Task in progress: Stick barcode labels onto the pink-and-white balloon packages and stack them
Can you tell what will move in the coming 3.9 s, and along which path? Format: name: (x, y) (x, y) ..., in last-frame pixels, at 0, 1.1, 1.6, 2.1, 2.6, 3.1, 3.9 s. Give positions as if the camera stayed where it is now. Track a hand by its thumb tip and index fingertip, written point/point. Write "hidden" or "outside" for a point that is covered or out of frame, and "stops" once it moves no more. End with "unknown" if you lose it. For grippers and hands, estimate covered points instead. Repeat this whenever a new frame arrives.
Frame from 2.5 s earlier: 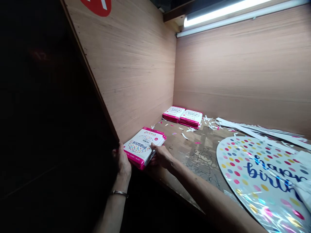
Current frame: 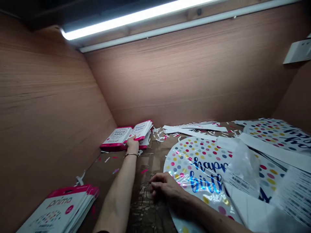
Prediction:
pink-and-white balloon package bundle: hidden (166, 200) (176, 199) (178, 201) (172, 205) (166, 207) (166, 207)
right hand: (151, 184)/(151, 184) (173, 231)/(166, 214) outside outside outside/(177, 216) outside/(199, 214) outside/(199, 201)

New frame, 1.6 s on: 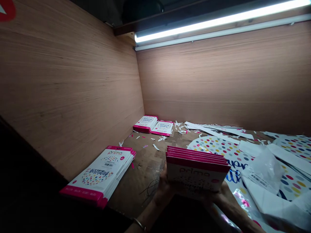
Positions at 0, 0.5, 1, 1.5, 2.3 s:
right hand: (207, 194)/(204, 191) (208, 196)/(206, 195) (206, 192)/(201, 175) (220, 190)/(229, 163) (220, 178)/(230, 157)

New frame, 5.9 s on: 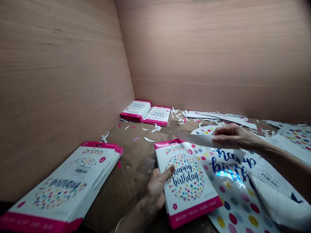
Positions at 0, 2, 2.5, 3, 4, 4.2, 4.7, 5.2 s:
pink-and-white balloon package bundle: (186, 180) outside outside outside outside outside outside outside
white paper band: (202, 140) (203, 207) (211, 221) (200, 221) (238, 214) (223, 230) (178, 224) (176, 229)
left hand: (177, 166)/(180, 163) (190, 222)/(190, 193) (200, 230)/(198, 200) (186, 230)/(187, 207) outside/(175, 225) outside/(185, 230) (149, 230)/(155, 218) outside

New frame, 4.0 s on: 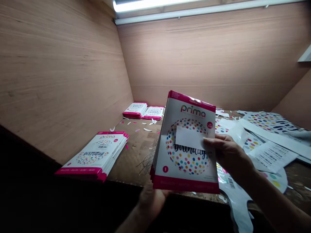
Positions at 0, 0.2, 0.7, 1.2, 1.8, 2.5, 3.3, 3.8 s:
pink-and-white balloon package bundle: (188, 144) (183, 156) (170, 174) (170, 178) stops
white paper band: (190, 138) (185, 148) (169, 168) (168, 171) (166, 170) (166, 171) (169, 171) (169, 171)
left hand: (151, 162)/(164, 157) (158, 167)/(170, 161) (151, 171)/(154, 168) (154, 175)/(157, 176) (162, 175)/(158, 173) (159, 193)/(162, 171) (160, 192)/(165, 174) (160, 194)/(167, 178)
right hand: (200, 142)/(195, 137) (197, 150)/(190, 147) (177, 170)/(184, 180) (175, 181)/(169, 174) (174, 185)/(168, 177) (174, 185)/(169, 179) (174, 186)/(164, 173) (175, 186)/(165, 171)

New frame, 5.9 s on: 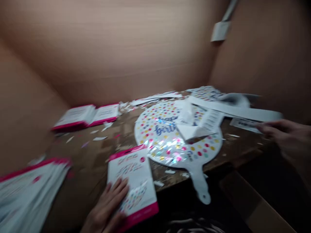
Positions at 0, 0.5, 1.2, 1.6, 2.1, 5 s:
barcode label: (245, 125) (124, 185) (125, 187) (126, 186) (125, 188) hidden
right hand: (254, 127)/(255, 126) (133, 178)/(141, 180) (135, 179)/(139, 185) (136, 177)/(142, 186) (136, 185)/(135, 167) (224, 149)/(216, 145)

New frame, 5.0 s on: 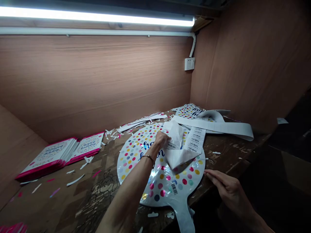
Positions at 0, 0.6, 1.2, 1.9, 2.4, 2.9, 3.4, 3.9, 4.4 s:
strip of barcode labels on backing paper: hidden (170, 153) (175, 161) (170, 152) (156, 159) (157, 159) (156, 161) (164, 158) (162, 163)
right hand: (211, 177)/(204, 172) (178, 149)/(172, 145) (175, 152)/(173, 150) (177, 156)/(178, 152) (183, 162)/(182, 165) (180, 169)/(177, 170) (172, 150)/(168, 141) (171, 149)/(173, 143) (167, 157)/(163, 156)

